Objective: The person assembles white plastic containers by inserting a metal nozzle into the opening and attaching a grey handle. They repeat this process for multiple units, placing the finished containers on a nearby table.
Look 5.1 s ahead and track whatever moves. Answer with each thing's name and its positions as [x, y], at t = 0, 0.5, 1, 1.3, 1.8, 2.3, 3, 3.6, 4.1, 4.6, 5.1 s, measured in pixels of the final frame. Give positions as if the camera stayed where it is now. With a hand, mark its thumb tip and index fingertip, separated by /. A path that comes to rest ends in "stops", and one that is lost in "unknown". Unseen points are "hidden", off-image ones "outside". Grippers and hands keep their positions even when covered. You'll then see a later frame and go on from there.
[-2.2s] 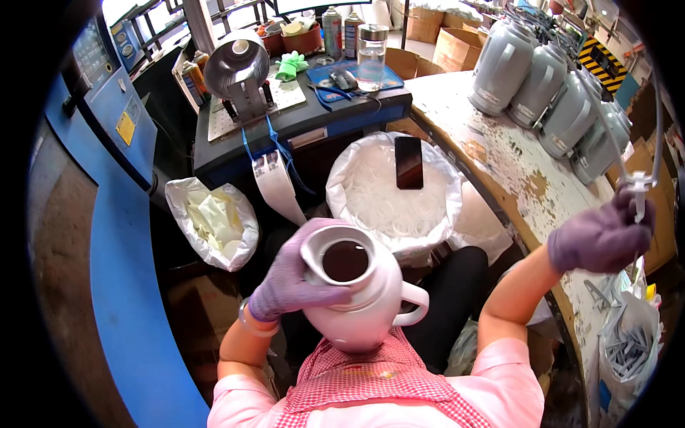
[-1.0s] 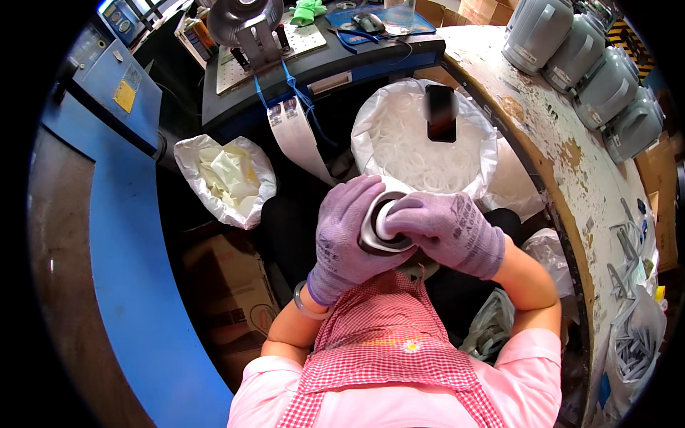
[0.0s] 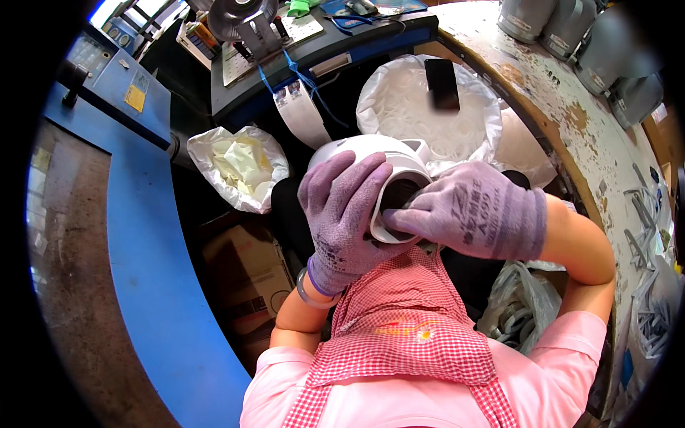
white plastic jug shell: [369, 177] [390, 144] [384, 171] [382, 167] [379, 169] [386, 160] [387, 165] [399, 164] [368, 127] outside [251, 4]
white plastic jug shell: [242, 13] [242, 13] [242, 13] [242, 13] [242, 13] [242, 13] [242, 13] [242, 13] [242, 13] [217, 2] [190, 180]
printed barcode sticker: hidden hidden hidden hidden hidden [436, 100] [405, 107] [434, 119] hidden hidden hidden
left hand: [415, 220]/[387, 166] [360, 237]/[288, 177] [387, 242]/[348, 208] [388, 242]/[349, 209] [386, 243]/[346, 210] [384, 243]/[340, 211] [382, 245]/[338, 213] [379, 242]/[341, 208] [233, 127]/[244, 112] [203, 28]/[201, 25] [245, 219]/[242, 211]
right hand: [429, 229]/[403, 219] [498, 93]/[477, 83] [307, 104]/[299, 93] [334, 138]/[320, 130] [314, 127]/[308, 124] [459, 101]/[455, 106] [425, 108]/[426, 113] [431, 73]/[445, 80] [475, 125]/[460, 100] outside [286, 2]/outside

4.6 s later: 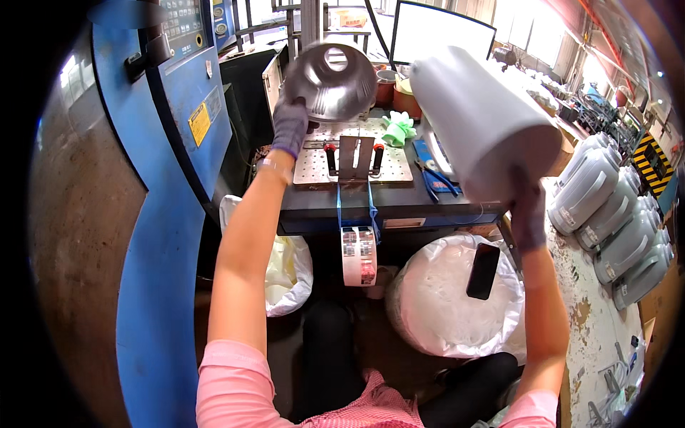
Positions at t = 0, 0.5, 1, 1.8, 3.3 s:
white plastic jug shell: [482, 123] [358, 104] [365, 114] stops
white plastic jug shell: [331, 80] [221, 266] [386, 319] [453, 405] outside
grey plastic carry handle: hidden hidden hidden [598, 405] [465, 370]
left hand: [303, 100]/[301, 91] [262, 333]/[258, 318] [301, 415]/[325, 358] [388, 389]/[390, 311] outside/[428, 423]
right hand: [513, 169]/[507, 171] [389, 124]/[394, 120] [438, 339]/[425, 283] [594, 411]/outside [502, 408]/[482, 417]

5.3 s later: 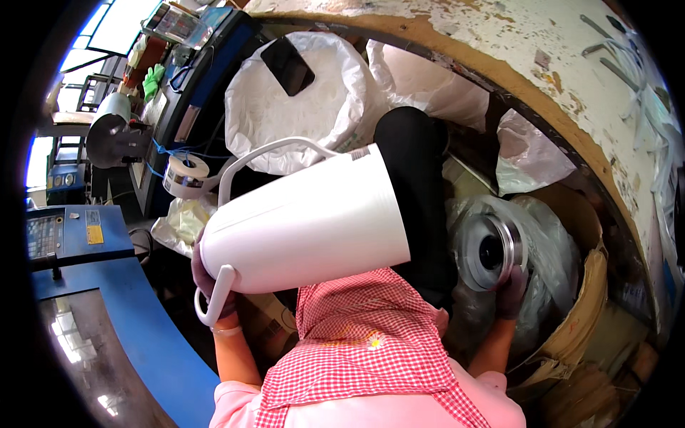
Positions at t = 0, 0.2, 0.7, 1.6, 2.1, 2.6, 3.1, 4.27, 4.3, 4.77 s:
white plastic jug shell: [305, 225] [322, 216] [308, 299] [211, 251] [235, 244] [405, 46] outside outside outside outside
grey plastic carry handle: [214, 297] [225, 278] [240, 245] [103, 314] [175, 251] hidden hidden hidden hidden hidden
round jug base with shiny metal band: [492, 251] [478, 196] [440, 311] [388, 167] [379, 183] [365, 208] [538, 19] outside outside outside
printed barcode sticker: [361, 153] [402, 138] hidden hidden hidden hidden hidden hidden hidden outside
left hand: [209, 255]/[207, 233] [241, 250]/[218, 224] [265, 233]/[284, 227] [149, 319]/[119, 268] [172, 222]/[176, 210] [311, 297]/[242, 221] [220, 236]/[218, 204] [212, 228]/[228, 201] [212, 228]/[228, 202] unknown
right hand: [502, 265]/[505, 251] [468, 268]/[486, 220] [426, 318]/[443, 331] [368, 130]/[357, 150] [372, 250]/[366, 225] [588, 93]/[511, 39] outside/[573, 4] outside outside outside

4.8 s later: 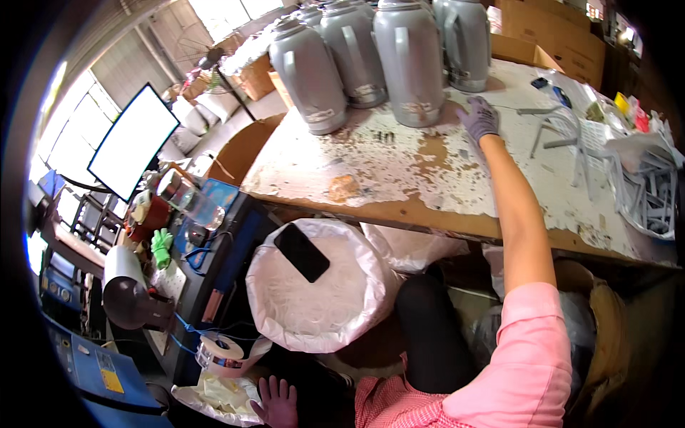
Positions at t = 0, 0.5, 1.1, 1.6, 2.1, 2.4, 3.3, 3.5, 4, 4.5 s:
grey handles on a moulding sprue: [559, 131] [604, 179] hidden hidden hidden hidden hidden hidden hidden hidden
right hand: [455, 112]/[468, 100] [575, 196]/[574, 187] [348, 326]/[334, 322] [373, 373]/[369, 362] [362, 359]/[356, 345] [366, 359]/[364, 347] [367, 357]/[362, 343] [373, 356]/[367, 343] [376, 353]/[368, 344] [339, 409]/[323, 405]

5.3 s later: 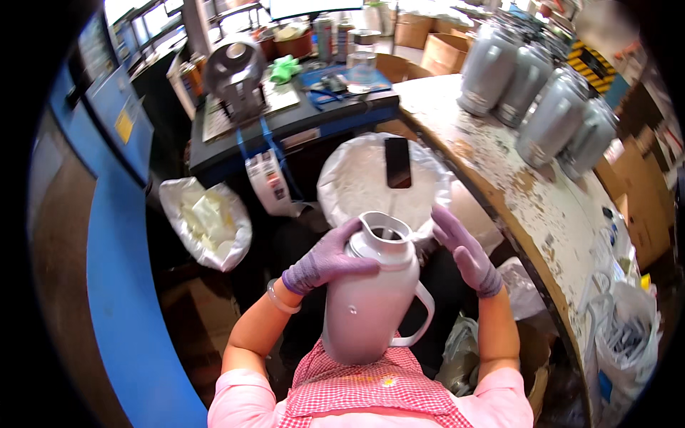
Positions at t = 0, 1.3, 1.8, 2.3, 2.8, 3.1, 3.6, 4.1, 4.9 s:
white plastic jug shell: [371, 289] [303, 243] [306, 247] [351, 286] [353, 264] [335, 256] [295, 251] [333, 229] [338, 234]
white silicone sealing ring: hidden hidden [392, 172] [366, 259] [361, 266] hidden hidden hidden hidden
left hand: [373, 266]/[377, 220] [320, 284]/[297, 223] [324, 278]/[301, 228] [357, 318]/[364, 269] [375, 282]/[356, 233] [379, 280]/[362, 236] [325, 284]/[258, 231] [337, 305]/[304, 273] [335, 307]/[302, 276]
right hand: [437, 268]/[428, 221] [371, 151]/[375, 146] [390, 190]/[388, 183] [377, 263]/[366, 246] [380, 281]/[365, 266] [367, 279]/[360, 269] [423, 234]/[410, 192] [336, 163]/[334, 148] [348, 219]/[347, 216]

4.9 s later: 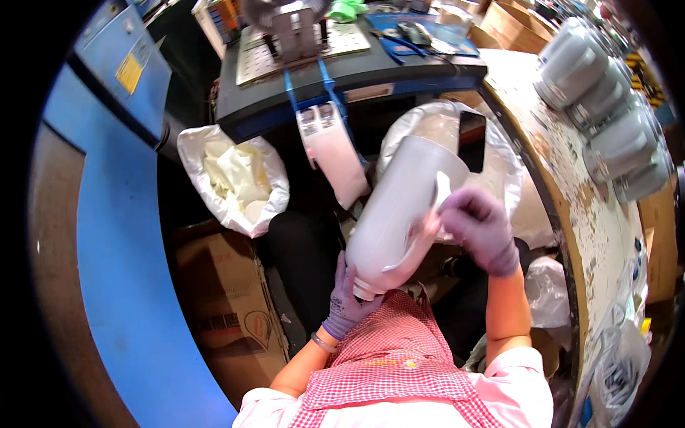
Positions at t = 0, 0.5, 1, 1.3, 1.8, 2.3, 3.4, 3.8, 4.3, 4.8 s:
white plastic jug shell: [285, 9] [285, 9] [285, 9] [285, 9] [285, 9] [285, 9] [204, 4] [186, 198] [385, 235] [429, 294]
white plastic jug shell: [405, 217] [391, 218] [388, 219] [390, 221] [392, 221] [405, 202] outside outside stops
printed barcode sticker: [426, 226] [444, 164] [440, 163] [439, 161] [425, 167] [431, 152] hidden hidden hidden hidden
left hand: [383, 293]/[356, 260] [373, 292]/[341, 256] [373, 293]/[340, 258] [374, 294]/[341, 260] [373, 294]/[342, 260] [359, 295]/[322, 258] [200, 54]/[203, 50] [245, 267]/[245, 240] [277, 302]/[266, 205] [366, 269]/[367, 178]
right hand: [442, 222]/[439, 216] [468, 168]/[463, 173] [468, 168]/[465, 170] [462, 167]/[458, 171] [469, 181]/[477, 181] [473, 129]/[482, 114] outside outside [423, 248]/[410, 179] [602, 310]/[609, 311]

